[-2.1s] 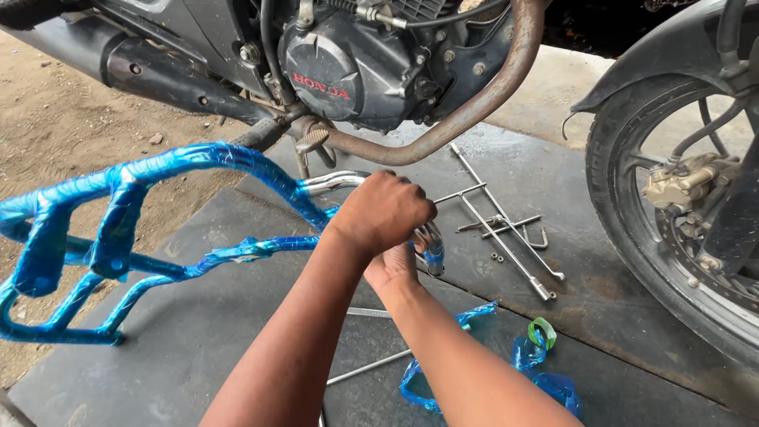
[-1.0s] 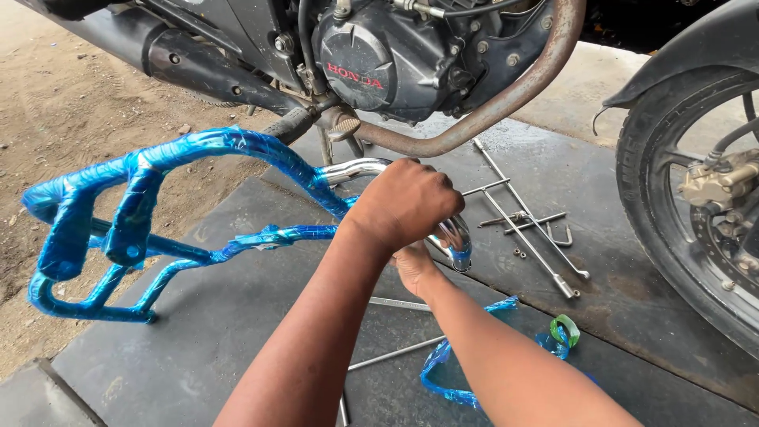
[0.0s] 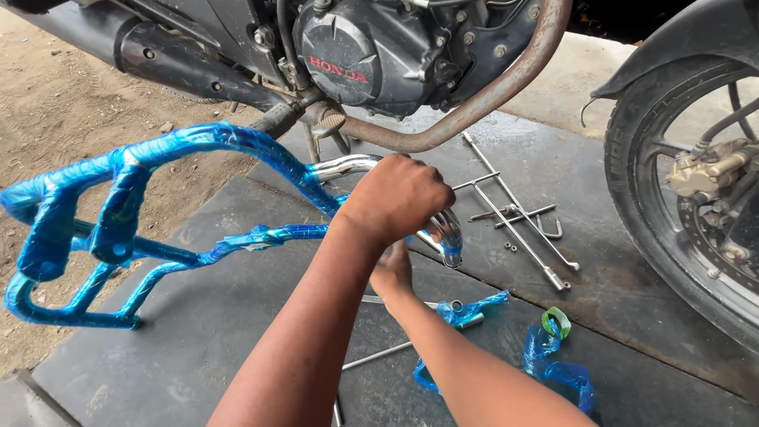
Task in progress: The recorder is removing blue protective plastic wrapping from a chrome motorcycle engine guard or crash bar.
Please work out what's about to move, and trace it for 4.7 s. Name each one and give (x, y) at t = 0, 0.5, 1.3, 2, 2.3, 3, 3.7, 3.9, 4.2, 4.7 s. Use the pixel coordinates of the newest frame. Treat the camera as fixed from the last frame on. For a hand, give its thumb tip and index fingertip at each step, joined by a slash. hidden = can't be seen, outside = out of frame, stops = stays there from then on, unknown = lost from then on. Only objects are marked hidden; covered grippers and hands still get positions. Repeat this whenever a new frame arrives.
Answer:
chrome crash bar wrapped in blue plastic: (237, 242) (260, 257) (252, 246) (250, 237) (258, 245) (271, 249) (273, 255) (270, 257) (271, 263) (278, 264)
strip of blue plastic wrap: hidden (325, 306) (369, 277) (401, 256) (407, 258) (358, 228) (380, 229) (369, 228) (293, 304) (296, 307)
left hand: (427, 203)/(422, 208) (467, 253)/(459, 263) (439, 236)/(437, 207) (434, 202)/(437, 196) (443, 217)/(441, 203) (462, 218)/(455, 213) (470, 235)/(465, 244) (470, 234)/(463, 240) (474, 243)/(464, 247) (472, 271)/(468, 254)
right hand: (360, 242)/(383, 231) (321, 297)/(328, 295) (397, 289)/(427, 272) (407, 225)/(420, 222) (365, 288)/(389, 280) (352, 281)/(357, 256) (382, 265)/(378, 240) (387, 277)/(385, 262) (329, 316)/(334, 317) (394, 389)/(387, 393)

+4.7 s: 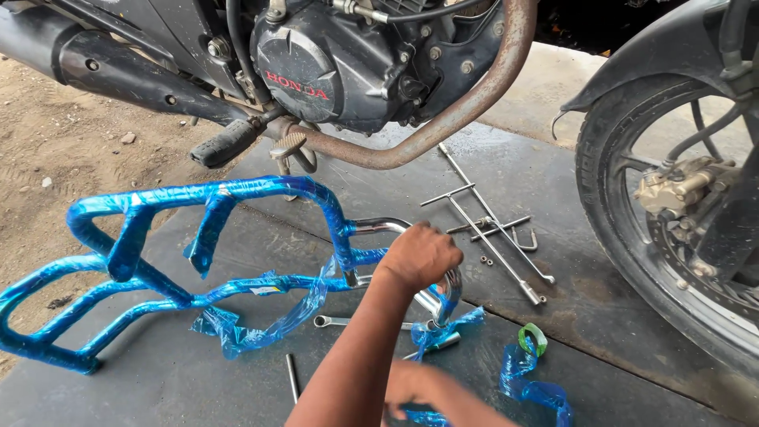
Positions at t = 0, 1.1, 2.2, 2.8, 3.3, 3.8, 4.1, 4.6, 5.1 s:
chrome crash bar wrapped in blue plastic: (243, 286) (218, 276) (227, 299) (195, 286) (170, 290) (164, 287) (166, 286) (173, 293) (177, 295)
strip of blue plastic wrap: (270, 332) (270, 332) (270, 332) (270, 332) (270, 332) (277, 309) (279, 241) (381, 237) (427, 241)
left hand: (446, 285)/(441, 268) (424, 230)/(430, 206) (267, 267)/(242, 252) (228, 239)/(209, 234) (224, 265)/(206, 247) (235, 276)/(216, 252) (238, 273)/(216, 249) (233, 269)/(212, 246) (236, 270)/(217, 243)
right hand: (369, 409)/(363, 413) (252, 207)/(246, 194) (258, 216)/(269, 228) (289, 145)/(313, 159) (341, 213)/(349, 219) (285, 244)/(290, 243) (295, 201)/(297, 210) (416, 229)/(417, 237) (461, 261)/(470, 267)

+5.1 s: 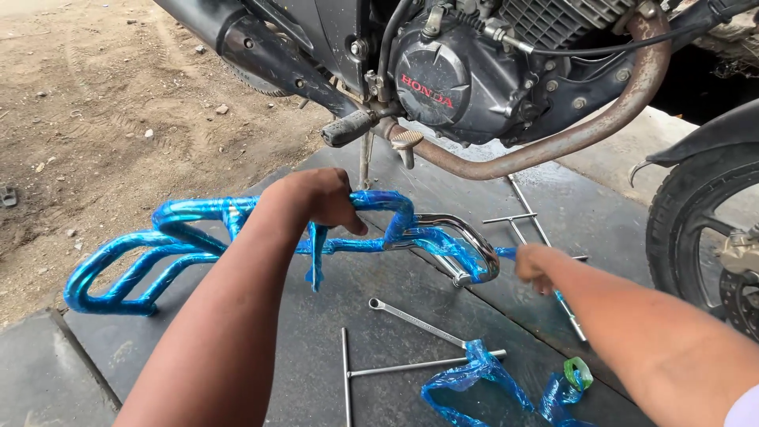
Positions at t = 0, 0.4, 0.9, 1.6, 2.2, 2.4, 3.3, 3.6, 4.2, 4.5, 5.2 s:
chrome crash bar wrapped in blue plastic: (302, 246) (305, 236) (289, 241) (317, 250) (280, 246) (287, 246) (295, 236) stops
strip of blue plastic wrap: (498, 251) (482, 241) (501, 254) (549, 293) (550, 340) (527, 312) stops
strip of blue plastic wrap: hidden hidden hidden hidden (438, 248) (438, 248) (411, 222) (425, 254) (444, 242) (453, 221) (428, 231)
left hand: (361, 235)/(339, 208) (364, 238)/(340, 219) (328, 203)/(322, 196) (352, 215)/(346, 212) (321, 227)/(315, 223) (322, 221)/(316, 216) (318, 205)/(316, 205) stops
right hand: (526, 279)/(533, 286) (439, 176)/(438, 183) (449, 212)/(458, 224) (476, 243)/(493, 249) (522, 272)/(514, 257) (525, 234)/(512, 231) (431, 199)/(422, 207) (447, 191)/(459, 207) (447, 208)/(442, 212) (434, 189)/(421, 214) (431, 203)/(427, 219)

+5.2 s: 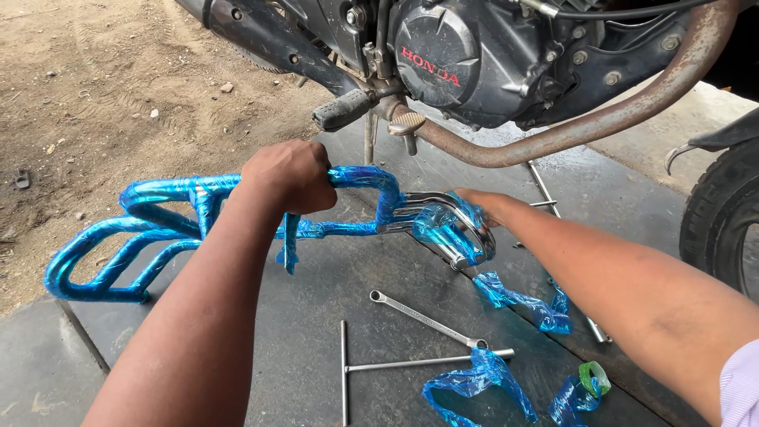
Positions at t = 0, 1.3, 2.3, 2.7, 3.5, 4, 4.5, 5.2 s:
strip of blue plastic wrap: (436, 223) (445, 237) (449, 273) (455, 276) (437, 241) (422, 253) (407, 268) (414, 263)
left hand: (311, 192)/(311, 193) (313, 191)/(311, 196) (319, 187)/(317, 190) (318, 187)/(316, 186) (321, 188)/(317, 190) (319, 188)/(316, 187) (364, 171)/(360, 158) (369, 176)/(365, 169)
right hand: (440, 192)/(435, 210) (444, 210)/(434, 234) (462, 209)/(463, 218) (460, 228)/(469, 237) (448, 204)/(445, 214) (457, 243)/(463, 232) (462, 247)/(461, 237) (477, 244)/(487, 236)

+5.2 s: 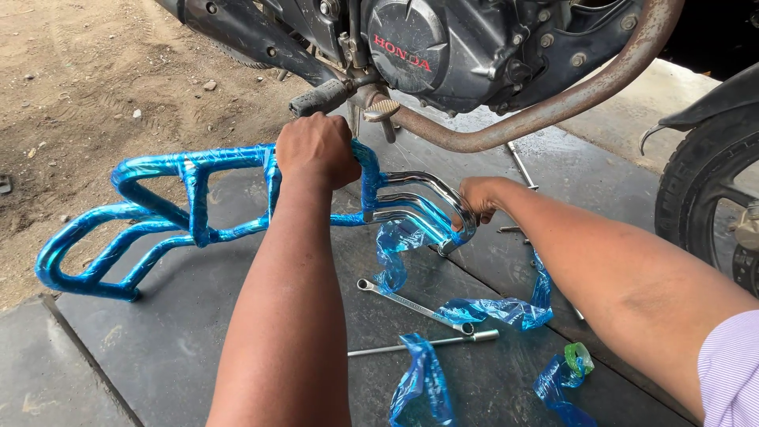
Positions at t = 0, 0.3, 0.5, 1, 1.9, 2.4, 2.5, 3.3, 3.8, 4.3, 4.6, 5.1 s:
strip of blue plastic wrap: (393, 251) (395, 257) (398, 260) (371, 271) (376, 270) (420, 270) (439, 263) (551, 180) (485, 243) (469, 255) (370, 265) (129, 321)
right hand: (453, 231)/(463, 223) (436, 191)/(434, 200) (435, 201)/(433, 208) (441, 235)/(459, 221) (443, 210)/(447, 207) (438, 182)/(433, 191) (443, 170)/(439, 164) (561, 162)/(562, 158) (486, 336)/(496, 335) (381, 240)/(387, 224) (262, 284)/(260, 258) (355, 333)/(350, 316)

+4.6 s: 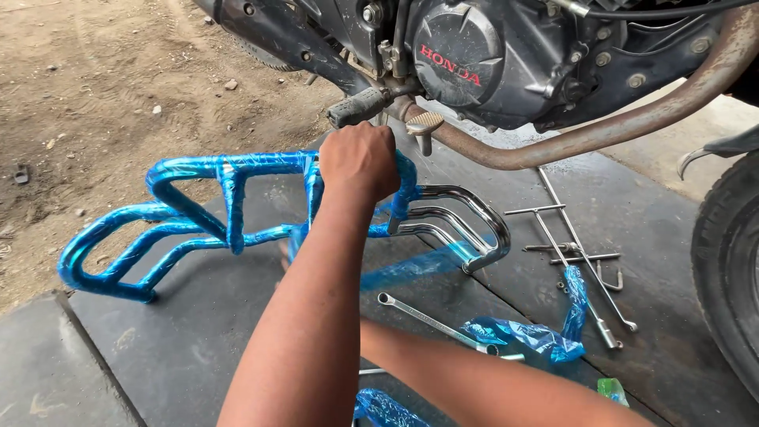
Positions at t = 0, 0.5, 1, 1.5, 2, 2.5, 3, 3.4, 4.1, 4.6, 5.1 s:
chrome crash bar wrapped in blue plastic: (285, 231) (286, 229) (282, 228) (299, 216) (291, 225) (288, 233) (288, 231) (289, 224) (288, 231) stops
strip of blue plastic wrap: (403, 270) (171, 322) (171, 322) (171, 322) hidden hidden hidden hidden hidden hidden hidden
strip of blue plastic wrap: hidden hidden (343, 261) (348, 263) (433, 178) (406, 234) (397, 220) (392, 229) (370, 360) stops
left hand: (375, 162)/(379, 161) (371, 167)/(374, 161) (385, 215)/(372, 186) (394, 227)/(380, 209) (382, 175)/(379, 162) (379, 159)/(379, 149) (376, 165)/(377, 164) (376, 163)/(379, 164) (376, 171)/(379, 168) stops
right hand: (286, 284)/(282, 257) (379, 338)/(372, 319) (424, 173)/(428, 180) (399, 211)/(398, 212) (445, 168)/(442, 180) (518, 219)/(518, 232) (366, 225)/(366, 233) (388, 242)/(372, 255) (328, 343)/(325, 351) (406, 170)/(409, 179) (409, 195)/(418, 197)

